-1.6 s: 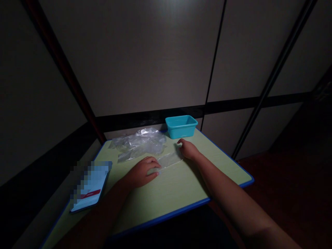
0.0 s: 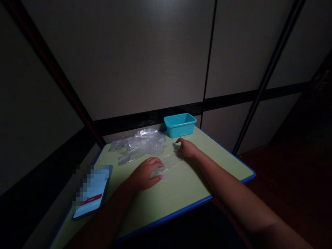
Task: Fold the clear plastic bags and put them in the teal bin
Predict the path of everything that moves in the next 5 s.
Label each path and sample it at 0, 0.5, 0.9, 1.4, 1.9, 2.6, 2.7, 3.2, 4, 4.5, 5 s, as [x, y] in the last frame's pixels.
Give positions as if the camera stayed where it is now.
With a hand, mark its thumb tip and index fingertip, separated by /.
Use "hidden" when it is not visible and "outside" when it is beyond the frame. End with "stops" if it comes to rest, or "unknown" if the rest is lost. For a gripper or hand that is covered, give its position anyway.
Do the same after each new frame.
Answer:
right hand: [177, 151]/[176, 144] [177, 150]/[176, 144] [179, 149]/[177, 143] [178, 147]/[176, 142] [177, 146]/[175, 142] [176, 143]/[175, 139] [175, 142]/[175, 138] [172, 141]/[173, 134] [168, 147]/[169, 151] unknown

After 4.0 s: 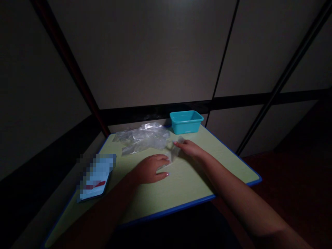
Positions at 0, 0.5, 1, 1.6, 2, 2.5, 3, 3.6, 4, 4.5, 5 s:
left hand: [167, 175]/[172, 163] [167, 175]/[172, 163] [167, 175]/[171, 162] [167, 174]/[171, 162] [166, 169]/[170, 162] [163, 166]/[166, 155] [163, 169]/[166, 155] [163, 172]/[162, 154] [167, 177]/[170, 160] stops

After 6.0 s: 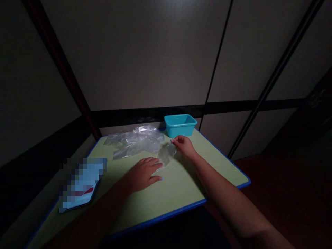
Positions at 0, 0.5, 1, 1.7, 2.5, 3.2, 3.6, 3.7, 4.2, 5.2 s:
clear plastic bag: [165, 156] [166, 158] [166, 158] [165, 156] [163, 160] [156, 158] [150, 163] [149, 163] [148, 164] [146, 167]
left hand: [160, 179]/[164, 166] [161, 179]/[164, 166] [161, 179]/[164, 166] [162, 178]/[165, 165] [143, 147]/[159, 152] [143, 146]/[158, 152] [149, 149]/[153, 153] [150, 152]/[152, 154] [148, 152]/[146, 157] [144, 149]/[143, 154]
right hand: [171, 141]/[175, 144] [171, 140]/[174, 145] [174, 145]/[177, 147] [171, 141]/[175, 145] [168, 142]/[167, 147] [159, 153]/[156, 146] [156, 163]/[150, 149] [155, 165]/[148, 150] [158, 165]/[157, 147] [156, 167]/[151, 155]

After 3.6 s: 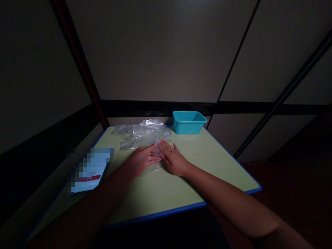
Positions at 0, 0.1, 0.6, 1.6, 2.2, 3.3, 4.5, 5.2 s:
clear plastic bag: [157, 157] [156, 157] [155, 158] [152, 160] [153, 161] [153, 163] [151, 164] [151, 165]
left hand: [157, 143]/[160, 147] [158, 146]/[159, 148] [156, 146]/[153, 151] [152, 142]/[149, 147] [153, 147]/[149, 151] [148, 161]/[151, 154] [144, 163]/[150, 154] [148, 159]/[149, 148]
right hand: [163, 158]/[157, 143] [162, 159]/[156, 144] [164, 159]/[164, 141] [163, 162]/[157, 149] [163, 163]/[158, 147] [164, 163]/[157, 148] [165, 164]/[154, 152] [165, 164]/[153, 153]

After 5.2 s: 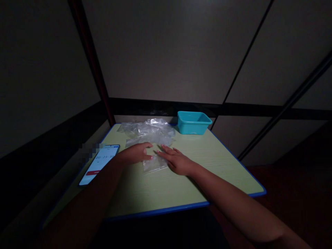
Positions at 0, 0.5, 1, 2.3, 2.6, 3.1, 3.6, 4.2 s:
clear plastic bag: [155, 163] [160, 163] [161, 161] [162, 163] [161, 164] [162, 162] stops
left hand: [152, 157]/[153, 147] [163, 160]/[161, 145] [167, 164]/[161, 147] [164, 159]/[161, 148] [158, 155]/[155, 145] [165, 160]/[160, 147] [166, 162]/[161, 148] [165, 163]/[161, 149]
right hand: [169, 163]/[157, 152] [168, 164]/[158, 154] [169, 165]/[160, 151] [172, 166]/[160, 151] [171, 166]/[159, 153] [170, 167]/[160, 154] [168, 165]/[164, 147] [172, 166]/[165, 151]

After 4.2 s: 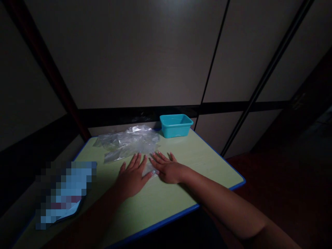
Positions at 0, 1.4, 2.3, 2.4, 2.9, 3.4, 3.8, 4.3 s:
left hand: [151, 173]/[146, 158] [150, 172]/[146, 158] [154, 178]/[152, 160] [157, 181]/[156, 163] [158, 191]/[162, 174] [144, 164]/[144, 150] [149, 179]/[148, 159] [147, 172]/[146, 156]
right hand: [158, 175]/[149, 160] [157, 168]/[149, 157] [157, 173]/[151, 158] [157, 173]/[152, 158] [156, 175]/[155, 152] [156, 162]/[154, 148] [158, 176]/[152, 159] [159, 168]/[154, 155]

